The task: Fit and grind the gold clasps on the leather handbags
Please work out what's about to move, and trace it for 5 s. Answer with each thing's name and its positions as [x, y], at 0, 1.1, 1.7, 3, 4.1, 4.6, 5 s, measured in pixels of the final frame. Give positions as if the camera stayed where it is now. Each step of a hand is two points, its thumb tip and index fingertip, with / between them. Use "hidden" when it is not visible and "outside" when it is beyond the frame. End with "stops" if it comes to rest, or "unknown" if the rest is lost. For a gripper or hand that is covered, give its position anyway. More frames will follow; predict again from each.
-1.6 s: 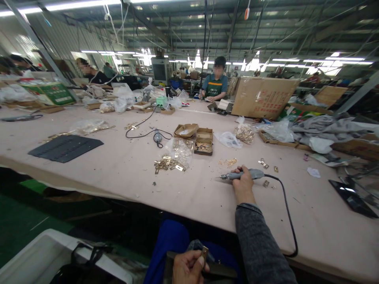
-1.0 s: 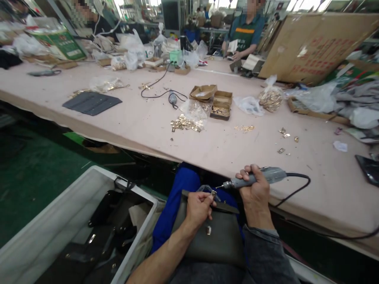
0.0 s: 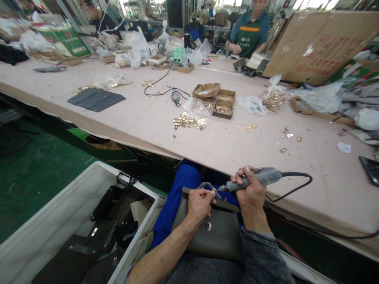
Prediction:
right hand: [246, 169]/[250, 169] [247, 169]/[253, 169] [247, 168]/[250, 170] [246, 170]/[252, 170] [243, 168]/[248, 170] [236, 166]/[240, 169] [239, 166]/[243, 169]

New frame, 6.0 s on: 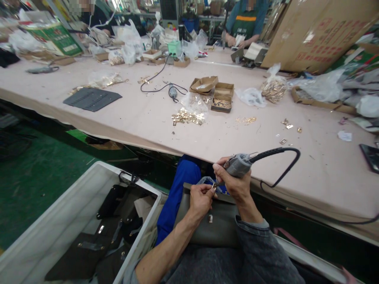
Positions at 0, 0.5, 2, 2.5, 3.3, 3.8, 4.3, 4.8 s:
grey corded rotary tool: [233, 168] [252, 170] [255, 128] [255, 127] [257, 128] [258, 129] [262, 138] [251, 174]
olive leather handbag with gold clasp: [211, 219] [211, 217] hidden hidden [214, 191] [214, 191] [211, 207] [212, 215]
right hand: [215, 166]/[220, 166] [231, 171]/[231, 168] [259, 117]/[258, 122] [257, 117]/[257, 122] [257, 119]/[259, 123] [258, 119]/[260, 124] [261, 128]/[264, 131] [246, 163]/[251, 165]

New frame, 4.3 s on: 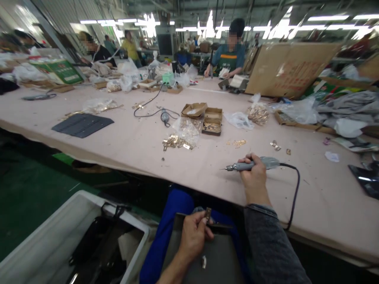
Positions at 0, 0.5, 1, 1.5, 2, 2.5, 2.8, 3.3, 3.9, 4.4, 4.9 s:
grey corded rotary tool: [253, 165] [246, 210] [244, 212] stops
olive leather handbag with gold clasp: [204, 256] [206, 268] stops
left hand: [210, 216]/[213, 222] [210, 219]/[213, 219] [209, 221]/[213, 220] [212, 227]/[213, 218] [213, 223]/[213, 218] stops
right hand: [251, 155]/[255, 157] [239, 196]/[244, 197] [237, 198]/[242, 200] [239, 199]/[244, 200] [240, 200]/[245, 201] stops

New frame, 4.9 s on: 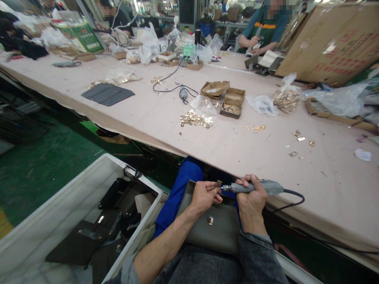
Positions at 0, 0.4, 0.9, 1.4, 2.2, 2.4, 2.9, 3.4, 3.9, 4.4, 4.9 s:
grey corded rotary tool: [253, 187] [254, 187] [266, 170] [282, 161] [268, 143] [264, 142] [264, 142] [266, 144] [260, 177] [255, 180] [251, 180]
olive leather handbag with gold clasp: [211, 221] [211, 221] [212, 220] [213, 220] [212, 197] [211, 195] [210, 193] [210, 196] [210, 218] stops
left hand: [222, 190]/[222, 188] [221, 191]/[222, 187] [223, 186]/[221, 185] [220, 188]/[221, 186] [216, 180]/[214, 182] [212, 179]/[213, 181] [213, 177]/[212, 180] [214, 177]/[215, 180] [213, 182]/[215, 180] stops
right hand: [251, 176]/[255, 179] [252, 177]/[256, 179] [269, 160]/[272, 163] [287, 149]/[289, 154] [276, 129]/[274, 135] [272, 128]/[269, 135] [269, 128]/[267, 134] [271, 130]/[271, 135] [253, 164]/[260, 165] [244, 166]/[250, 167] [239, 166]/[243, 168]

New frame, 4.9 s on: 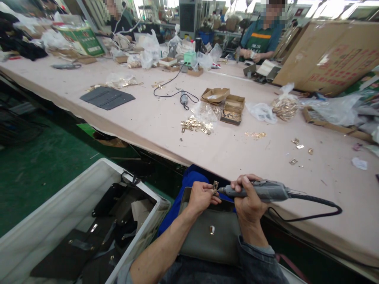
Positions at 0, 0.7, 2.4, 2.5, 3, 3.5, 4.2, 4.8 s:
grey corded rotary tool: [255, 191] [239, 188] [267, 168] stops
olive leather handbag with gold clasp: [212, 229] [212, 229] [203, 238] [192, 226] [116, 226] hidden hidden hidden
left hand: [213, 192]/[217, 190] [216, 191]/[219, 194] [189, 193]/[191, 195] [162, 194]/[166, 195] [113, 219]/[110, 220] [223, 214]/[218, 212] [225, 220]/[222, 216] [230, 224]/[222, 216]
right hand: [243, 178]/[247, 179] [216, 184]/[217, 182] unknown

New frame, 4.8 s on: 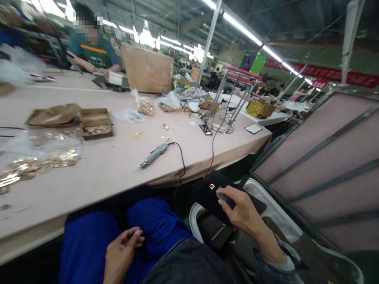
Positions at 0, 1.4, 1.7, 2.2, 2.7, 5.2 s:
black leather handbag with gold clasp: [222, 199] [126, 261] [128, 249] [127, 245] [129, 242] [135, 214]
right hand: [223, 200]/[217, 194] [125, 225]/[125, 217] [134, 199]/[134, 201] [134, 198]/[129, 203] [135, 196]/[131, 201] unknown

